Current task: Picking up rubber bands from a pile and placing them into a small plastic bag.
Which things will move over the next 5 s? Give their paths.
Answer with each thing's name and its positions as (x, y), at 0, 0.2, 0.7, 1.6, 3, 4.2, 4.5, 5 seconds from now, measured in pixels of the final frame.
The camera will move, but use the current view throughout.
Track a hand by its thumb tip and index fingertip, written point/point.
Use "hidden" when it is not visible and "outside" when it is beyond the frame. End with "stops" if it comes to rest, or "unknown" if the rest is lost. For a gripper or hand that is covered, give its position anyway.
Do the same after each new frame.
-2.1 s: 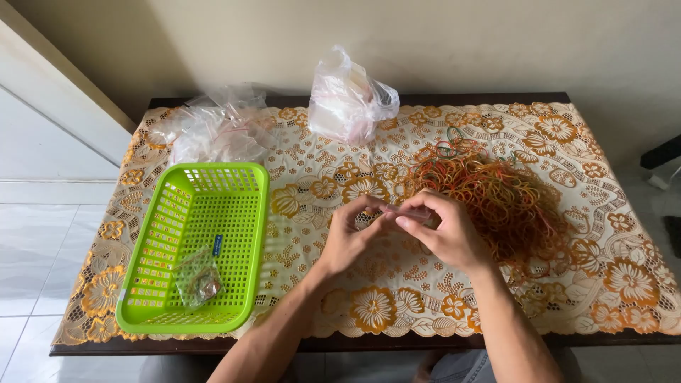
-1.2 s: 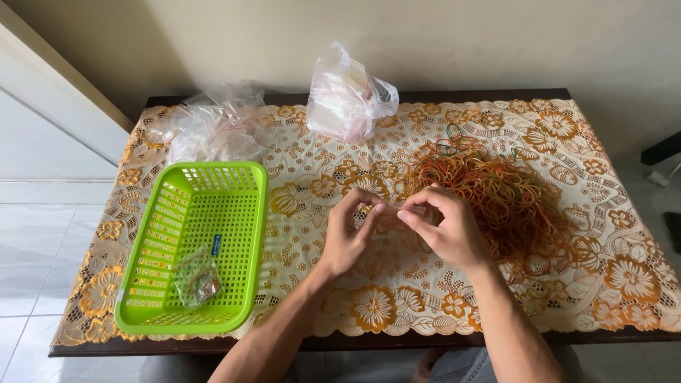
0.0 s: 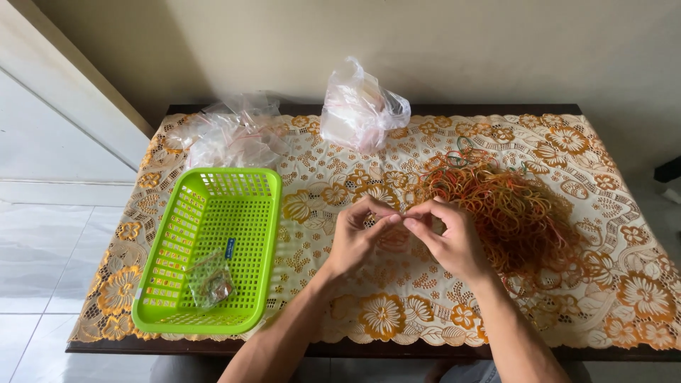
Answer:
small clear bag of red rubber bands: (396, 224) (395, 227) (392, 230) (394, 235) (221, 258) stops
small clear zip bag: hidden hidden hidden hidden hidden (255, 134) (328, 146) (388, 190)
left hand: (403, 219)/(401, 219) (402, 216)/(401, 214) (389, 212)/(392, 220) (387, 211)/(391, 231) (373, 188)/(378, 216) (310, 170)/(311, 171) (351, 175)/(362, 174) (383, 196)/(383, 197)
right hand: (406, 224)/(403, 222) (414, 221)/(409, 225) (391, 231)/(388, 234) (393, 226)/(386, 233) (235, 196)/(229, 187) (274, 140)/(272, 131) (341, 138)/(342, 130) (391, 211)/(386, 209)

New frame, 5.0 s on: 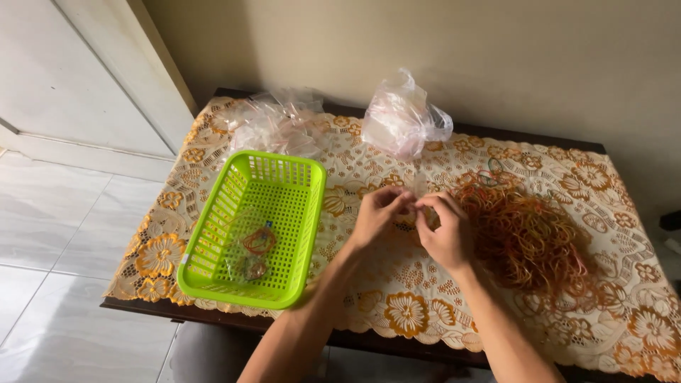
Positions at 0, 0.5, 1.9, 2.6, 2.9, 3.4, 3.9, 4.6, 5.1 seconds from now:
small clear zip bag: (417, 189) (421, 181) (416, 182) (419, 199) (421, 201) (420, 201) (421, 204) stops
yellowish rubber band: hidden hidden hidden hidden hidden hidden (528, 182) (523, 182) (476, 194)
left hand: (413, 194)/(411, 196) (409, 192)/(421, 197) (411, 203)/(413, 195) (428, 221)/(426, 190) (427, 218)/(427, 191) (424, 212)/(422, 188) (425, 215)/(421, 193) stops
right hand: (419, 210)/(414, 207) (418, 201)/(415, 199) (431, 196)/(429, 194) (429, 201)/(428, 197) (432, 199)/(429, 197) (539, 174)/(535, 168) (531, 185)/(530, 180) (530, 188)/(532, 177) (484, 197)/(480, 188)

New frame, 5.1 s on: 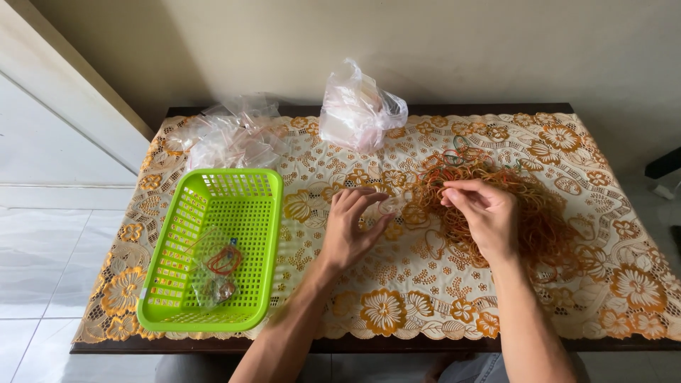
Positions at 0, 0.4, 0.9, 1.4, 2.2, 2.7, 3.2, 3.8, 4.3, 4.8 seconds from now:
small clear zip bag: (385, 209) (392, 215) (384, 224) (388, 220) (387, 214) (386, 210) stops
yellowish rubber band: (442, 190) (401, 213) (389, 221) (388, 221) hidden hidden hidden hidden hidden hidden
left hand: (391, 217)/(387, 199) (398, 225)/(396, 205) (398, 228)/(399, 204) (396, 226)/(397, 198) stops
right hand: (449, 193)/(445, 185) (412, 219)/(407, 215) (389, 229)/(386, 235) (394, 222)/(389, 229) (402, 220)/(393, 212) (405, 220)/(396, 209) (509, 179)/(511, 175) (509, 178)/(513, 178) (508, 176)/(511, 169) (499, 177)/(500, 197)

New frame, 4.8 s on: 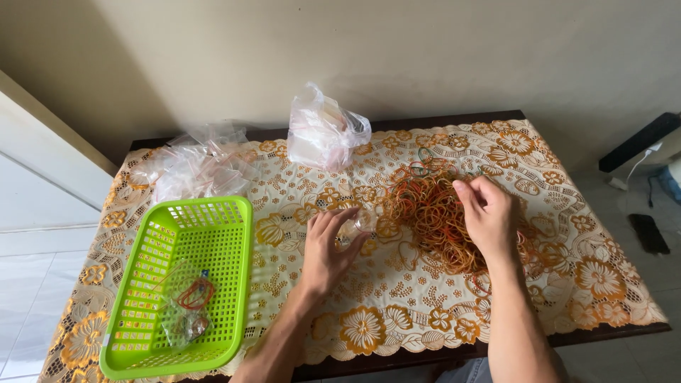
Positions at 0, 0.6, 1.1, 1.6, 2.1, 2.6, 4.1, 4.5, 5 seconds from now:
thin tan rubber band: (456, 182) (434, 187) (369, 223) (360, 231) hidden hidden hidden hidden hidden
left hand: (368, 235)/(357, 209) (367, 236)/(357, 210) (374, 242)/(368, 215) (369, 239)/(364, 215) (376, 242)/(370, 218) (376, 244)/(367, 211) (374, 237)/(367, 209) (371, 234)/(362, 207) (371, 237)/(356, 205)
right hand: (460, 183)/(463, 202) (441, 195)/(438, 185) (375, 224)/(370, 219) (367, 228)/(362, 243) (379, 229)/(374, 222) (365, 231)/(357, 236) (377, 230)/(364, 217) (426, 199)/(419, 191) (486, 199)/(486, 194)

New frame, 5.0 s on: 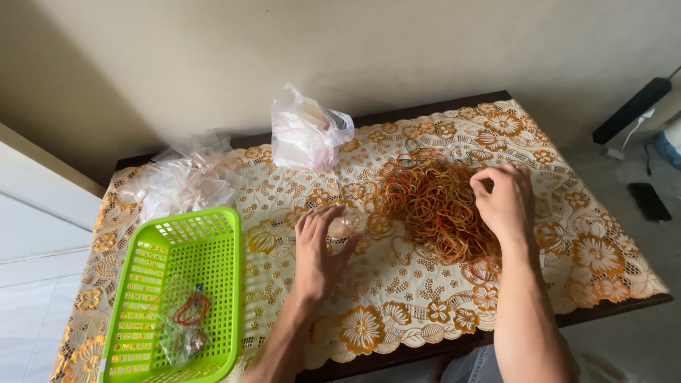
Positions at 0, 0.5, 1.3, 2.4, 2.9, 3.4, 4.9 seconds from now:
yellow rubber band: (472, 180) (474, 160) (450, 165) (446, 174) (466, 162) (450, 173) (355, 227)
right hand: (475, 186)/(475, 181) (477, 171)/(481, 156) (455, 171)/(447, 171) (453, 178)/(444, 171) (473, 165)/(465, 193) (458, 172)/(450, 179) (366, 223)/(357, 224)

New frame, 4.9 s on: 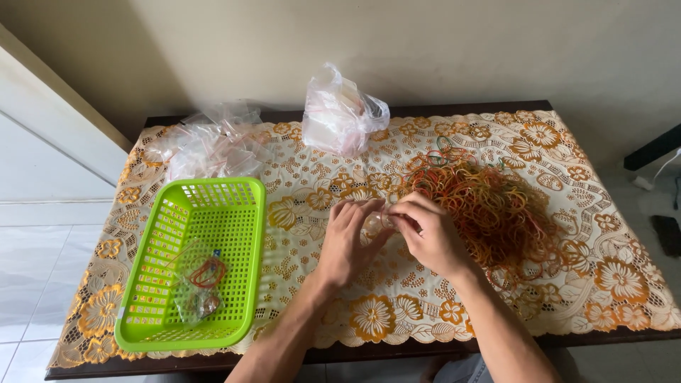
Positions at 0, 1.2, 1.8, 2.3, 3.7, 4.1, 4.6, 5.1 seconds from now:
small clear zip bag: (378, 220) (384, 204) (381, 208) (387, 219) (390, 222) (383, 215) stops
left hand: (390, 231)/(383, 201) (374, 206)/(374, 207) (360, 203)/(361, 202) (398, 235)/(389, 197) (394, 232)/(389, 203) (384, 224)/(384, 203) (385, 229)/(386, 210) (384, 227)/(386, 209)
right hand: (394, 215)/(385, 215) (405, 206)/(398, 210) (404, 210)/(393, 196) (426, 203)/(390, 213) (401, 216)/(393, 210) (434, 198)/(425, 192) (512, 179)/(504, 173) (514, 180)/(513, 172)

